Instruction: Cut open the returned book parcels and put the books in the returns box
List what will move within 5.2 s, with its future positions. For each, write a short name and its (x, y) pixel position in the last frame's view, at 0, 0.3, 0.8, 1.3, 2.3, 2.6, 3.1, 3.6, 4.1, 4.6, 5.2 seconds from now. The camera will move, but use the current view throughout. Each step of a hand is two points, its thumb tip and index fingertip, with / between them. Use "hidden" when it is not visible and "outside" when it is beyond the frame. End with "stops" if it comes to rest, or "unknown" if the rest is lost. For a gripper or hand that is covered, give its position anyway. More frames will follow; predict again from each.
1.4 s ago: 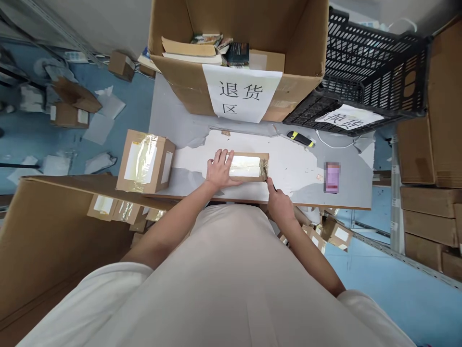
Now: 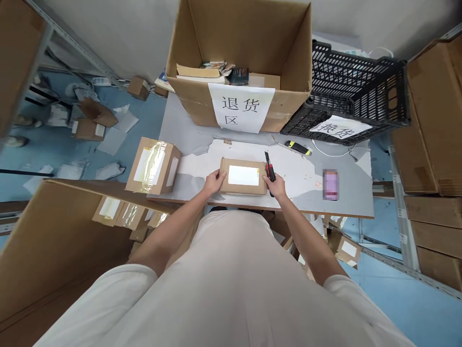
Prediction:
small taped cardboard parcel: (243, 177) (244, 177) (244, 174) (246, 164) (245, 163) (245, 163) (246, 163) (248, 161) (248, 161) (248, 161) (244, 163)
red and black utility knife: (270, 172) (272, 178) (274, 182) (273, 155) (245, 162) (274, 169) (291, 174) (277, 172) (278, 174) (262, 219) (261, 166)
left hand: (225, 172)/(224, 171) (225, 177)/(223, 171) (225, 190)/(224, 185) (234, 178)/(234, 170) (235, 176)/(238, 170) (235, 175)/(238, 169) (235, 176)/(237, 170) (249, 179)/(248, 148) unknown
right hand: (264, 176)/(269, 180) (266, 181)/(267, 182) (264, 189)/(269, 188) (269, 162)/(272, 163) (255, 165)/(243, 161) (286, 172)/(272, 164) (299, 181)/(289, 168) (280, 183)/(280, 167) (280, 184)/(281, 170) (272, 215)/(264, 202) (261, 168)/(260, 165)

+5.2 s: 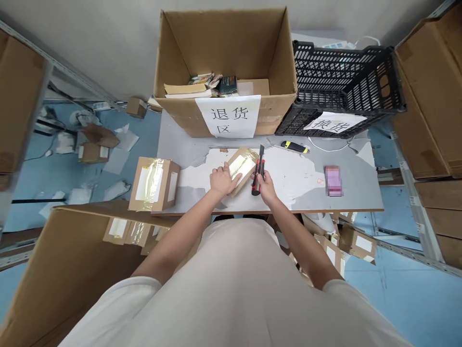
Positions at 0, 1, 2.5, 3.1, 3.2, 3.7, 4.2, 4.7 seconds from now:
red and black utility knife: (258, 172) (266, 184) (268, 177) (263, 187) (264, 189) (289, 184) (276, 181) (263, 188)
left hand: (239, 175)/(226, 163) (226, 164)/(219, 157) (238, 187)/(225, 161) (238, 186)/(225, 161) (238, 186)/(225, 161) (237, 186)/(225, 162) (234, 198)/(234, 182) (235, 199)/(233, 183)
right hand: (257, 173)/(256, 171) (265, 183)/(266, 183) (274, 188)/(272, 171) (273, 194)/(265, 179) (272, 196)/(265, 181) (289, 193)/(299, 179) (275, 187)/(280, 177) (238, 172)/(233, 159)

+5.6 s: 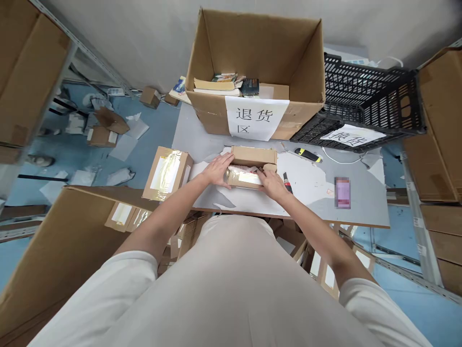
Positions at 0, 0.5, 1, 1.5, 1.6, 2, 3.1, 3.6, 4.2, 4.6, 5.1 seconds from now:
small taped cardboard parcel: (250, 171) (250, 171) (252, 170) (251, 168) (252, 167) (252, 170) (253, 171) (256, 174) (265, 181) stops
book with stars-and-stripes cover: hidden (248, 176) (248, 176) (252, 176) (253, 175) (252, 176) (366, 151) (313, 178) (209, 189) (213, 179) (233, 173)
white foam wrapping sheet: hidden (250, 184) (250, 184) (250, 184) (250, 184) (251, 186) (257, 152) (220, 188) (190, 189) (178, 165) (201, 168)
left hand: (231, 188)/(234, 156) (230, 187)/(235, 158) (229, 193)/(232, 156) (238, 190)/(231, 155) (238, 190)/(231, 155) (235, 191)/(232, 155) (238, 189)/(236, 154) (213, 163)/(224, 157) (187, 180)/(205, 175) (177, 168)/(189, 163) (201, 194)/(207, 178)
right hand: (261, 187)/(258, 175) (265, 193)/(261, 191) (265, 201)/(258, 192) (268, 183)/(265, 178) (269, 181)/(265, 178) (271, 172)/(269, 175) (380, 160)/(377, 150) (340, 163)/(333, 150) (276, 166)/(285, 152) (234, 174)/(233, 168) (261, 170)/(261, 162)

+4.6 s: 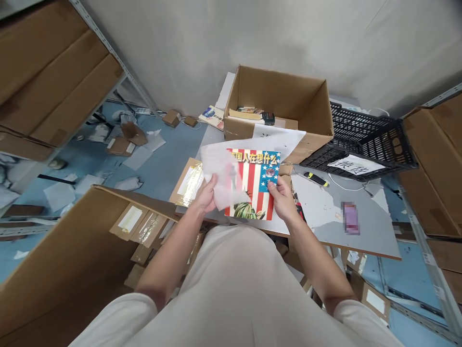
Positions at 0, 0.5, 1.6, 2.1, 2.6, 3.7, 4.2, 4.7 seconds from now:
book with stars-and-stripes cover: (252, 184) (271, 181) (260, 169) (269, 174) (276, 178) (265, 165) (261, 94) (254, 106)
white foam wrapping sheet: (219, 172) (224, 180) (227, 181) (227, 181) (227, 181) (227, 181) (227, 181) (227, 191)
left hand: (216, 174)/(222, 172) (221, 204)/(227, 190) (231, 179)/(252, 183) (245, 193)/(248, 185) (250, 188)/(255, 181) (242, 177)/(244, 175) (230, 137)/(234, 136) (227, 210)/(225, 200)
right hand: (270, 182)/(265, 178) (290, 181)/(286, 176) (287, 154)/(286, 150) (293, 146)/(290, 144) (306, 145)/(294, 135) (291, 138)/(284, 138) (290, 96)/(287, 94) (240, 97)/(239, 99)

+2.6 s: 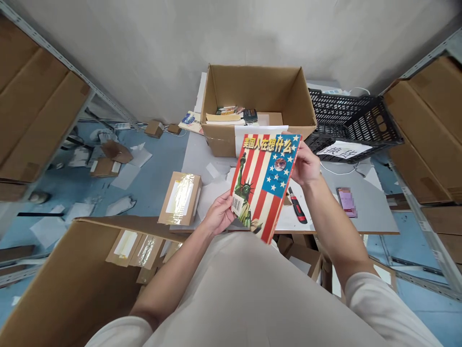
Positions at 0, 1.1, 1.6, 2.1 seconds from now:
book with stars-and-stripes cover: (263, 183) (250, 169) (235, 94) (229, 107)
left hand: (237, 199)/(242, 188) (228, 187)/(231, 183) (207, 148)/(213, 144) (223, 218)/(219, 207)
right hand: (286, 145)/(274, 135) (272, 137)/(265, 138) (264, 91)/(261, 90) (212, 101)/(212, 102)

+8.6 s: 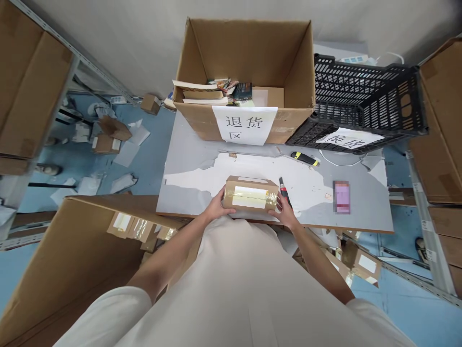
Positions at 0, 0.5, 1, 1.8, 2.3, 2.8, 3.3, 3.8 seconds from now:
taped cardboard parcel with white labels: (250, 195) (251, 189) (250, 186) (253, 187) (254, 182) (254, 180) (253, 190) (252, 190)
left hand: (235, 214)/(228, 184) (231, 194)/(231, 187) (225, 182)/(229, 183) (230, 188)/(230, 189) (230, 176)/(230, 185) (232, 194)/(233, 188) (233, 183)/(229, 194) unknown
right hand: (268, 215)/(276, 191) (272, 197)/(271, 189) (277, 187)/(272, 185) (275, 194)/(272, 192) (278, 180)/(272, 183) (270, 198)/(271, 187) (272, 187)/(272, 194) (271, 210)/(275, 190)

